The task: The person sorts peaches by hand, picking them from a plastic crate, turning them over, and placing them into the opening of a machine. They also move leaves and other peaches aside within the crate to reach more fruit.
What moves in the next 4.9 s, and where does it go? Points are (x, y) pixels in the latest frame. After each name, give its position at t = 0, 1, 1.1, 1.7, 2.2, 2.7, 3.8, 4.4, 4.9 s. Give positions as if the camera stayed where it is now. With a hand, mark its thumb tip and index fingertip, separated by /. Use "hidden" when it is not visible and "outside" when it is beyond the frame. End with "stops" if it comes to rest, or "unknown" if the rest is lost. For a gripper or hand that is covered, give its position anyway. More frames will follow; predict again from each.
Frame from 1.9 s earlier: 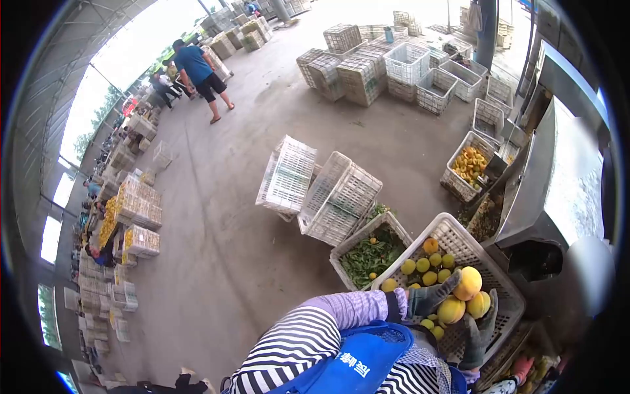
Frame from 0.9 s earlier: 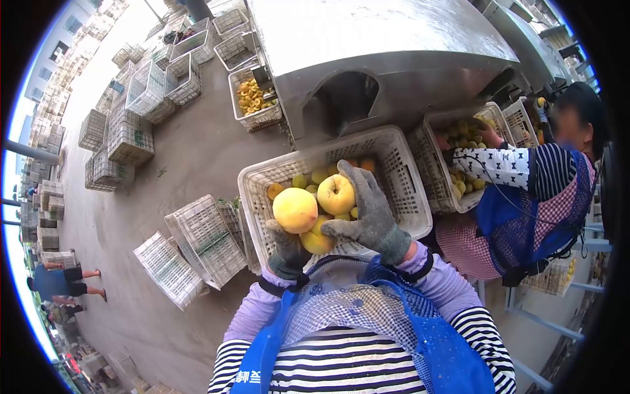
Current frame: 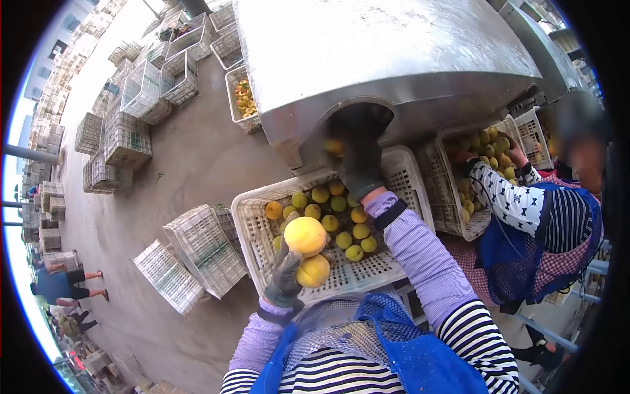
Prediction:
large yellow peach: (304, 236) (338, 246) (336, 219) (334, 140) hidden hidden hidden hidden hidden
yellow peach: (312, 270) (308, 264) (307, 243) (309, 229) (329, 212) hidden hidden hidden hidden
orange peach: (367, 188) (367, 188) (367, 188) (367, 188) (367, 188) (367, 188) (363, 181) (325, 227) hidden
yellow peach: hidden hidden hidden hidden hidden (322, 192) (330, 192) (278, 239) (294, 248)
left hand: (296, 252)/(301, 219) (320, 242)/(328, 205) (307, 218)/(302, 199) (307, 216)/(309, 195) (310, 208)/(323, 200) (312, 216)/(308, 210) (338, 196)/(321, 191) (285, 254)/(288, 232) (308, 262)/(281, 242)
right hand: (321, 153)/(338, 127) (340, 264)/(324, 206) (327, 246)/(334, 195) (325, 150)/(345, 121) (318, 233)/(340, 190) (344, 145)/(361, 124) (357, 188)/(364, 176) (315, 234)/(337, 205) (303, 218)/(328, 179)

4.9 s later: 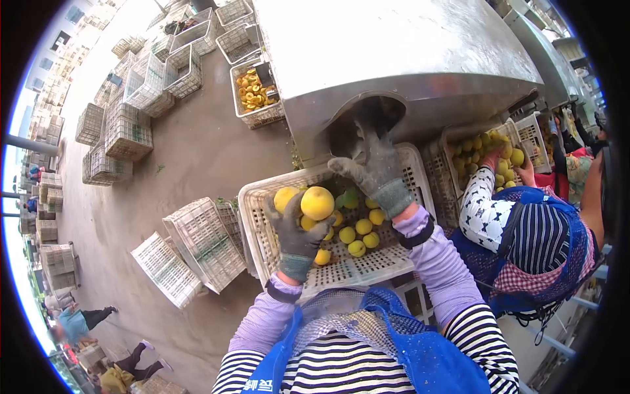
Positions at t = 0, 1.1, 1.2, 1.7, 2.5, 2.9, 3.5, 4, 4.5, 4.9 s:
yellow peach: (317, 203) (363, 156) (357, 130) hidden hidden hidden hidden hidden hidden hidden
yellow peach: (287, 201) (334, 200) (327, 193) (326, 189) (348, 101) hidden hidden hidden hidden hidden
red-blushed peach: hidden hidden hidden hidden (370, 175) (370, 175) (353, 189) (359, 158) hidden hidden
green peach: hidden hidden hidden hidden hidden hidden (329, 195) (317, 185) (324, 178) (345, 161)
yellow peach: hidden hidden hidden hidden hidden hidden (345, 220) (334, 219) (327, 216) (345, 212)
left hand: (332, 217)/(305, 194) (342, 194)/(332, 170) (333, 191)/(324, 169) (305, 181)/(317, 170) (319, 192)/(315, 186) (358, 209)/(348, 191) (322, 196)/(341, 189) (309, 194)/(330, 183) (319, 188)/(320, 169) (335, 169)/(335, 148)
right hand: (332, 157)/(357, 121) (348, 175)/(371, 131) (345, 147)/(365, 113) (340, 115)/(354, 95) (348, 119)/(364, 97) (373, 182)/(375, 172) (367, 185)/(353, 180) (345, 175)/(367, 142) (333, 122)/(349, 103) (337, 191)/(353, 144)

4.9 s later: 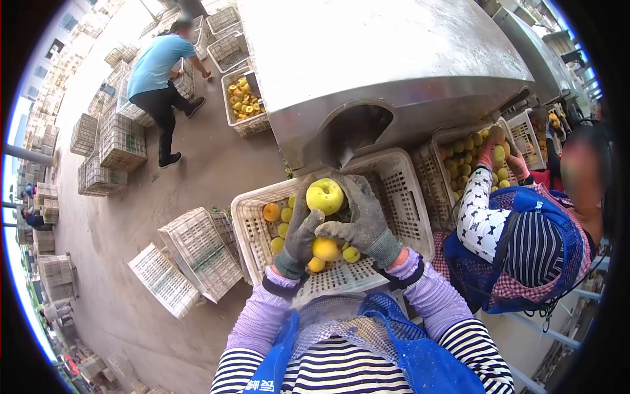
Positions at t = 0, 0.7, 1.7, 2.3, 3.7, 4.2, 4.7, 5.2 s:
green peach: (325, 196) (335, 113) hidden hidden hidden hidden hidden hidden
yellow peach: (326, 247) (318, 204) (343, 168) hidden hidden hidden hidden hidden
pale yellow-green peach: hidden (368, 198) (368, 198) (368, 198) (350, 208) (340, 142) hidden hidden
yellow peach: hidden hidden hidden hidden (327, 193) (312, 202) (318, 187) (337, 153)
yellow peach: hidden hidden hidden hidden (324, 226) (316, 229) (319, 217) (332, 202)
left hand: (314, 209)/(316, 178) (320, 195)/(311, 177) (327, 168)/(334, 154) (352, 232)/(334, 220) (310, 189)/(337, 187) (300, 200)/(321, 206) (301, 185)/(327, 186) (314, 166)/(338, 171)
right hand: (317, 228)/(334, 177) (321, 135)/(343, 110) (333, 190)/(354, 150) (361, 164)/(368, 152) (344, 230)/(352, 185) (331, 150)/(349, 130) (331, 169)/(341, 137) (330, 167)/(345, 131)

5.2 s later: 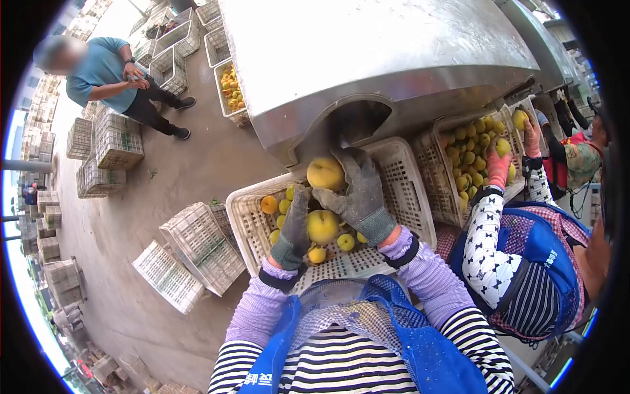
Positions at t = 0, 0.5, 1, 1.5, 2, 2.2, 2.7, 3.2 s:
yellow peach: (326, 174) (327, 146) hidden hidden hidden hidden hidden hidden
yellow peach: (322, 227) (315, 238) (316, 218) hidden hidden hidden hidden hidden
pale yellow peach: (362, 236) (362, 236) (362, 236) (362, 236) (365, 243) (362, 239) (365, 224) (336, 245)
yellow-green peach: (345, 242) (345, 242) (345, 242) (345, 242) (345, 242) (348, 241) (352, 237) (309, 245)
golden peach: (337, 223) (337, 223) (337, 223) (337, 223) (337, 223) (338, 217) (332, 235) (320, 271)
left hand: (300, 188)/(329, 190) (303, 209)/(320, 207) (320, 224)/(311, 198) (287, 230)/(289, 218) (348, 255)/(348, 229) (352, 245)/(358, 225) (348, 246)/(348, 229) (311, 246)/(323, 226)
right hand: (318, 191)/(335, 149) (321, 148)/(335, 127) (312, 239)/(326, 196) (310, 155)/(334, 132) (364, 243)/(369, 231) (356, 244)/(364, 238) (362, 231)/(363, 221) (351, 258)/(346, 220)

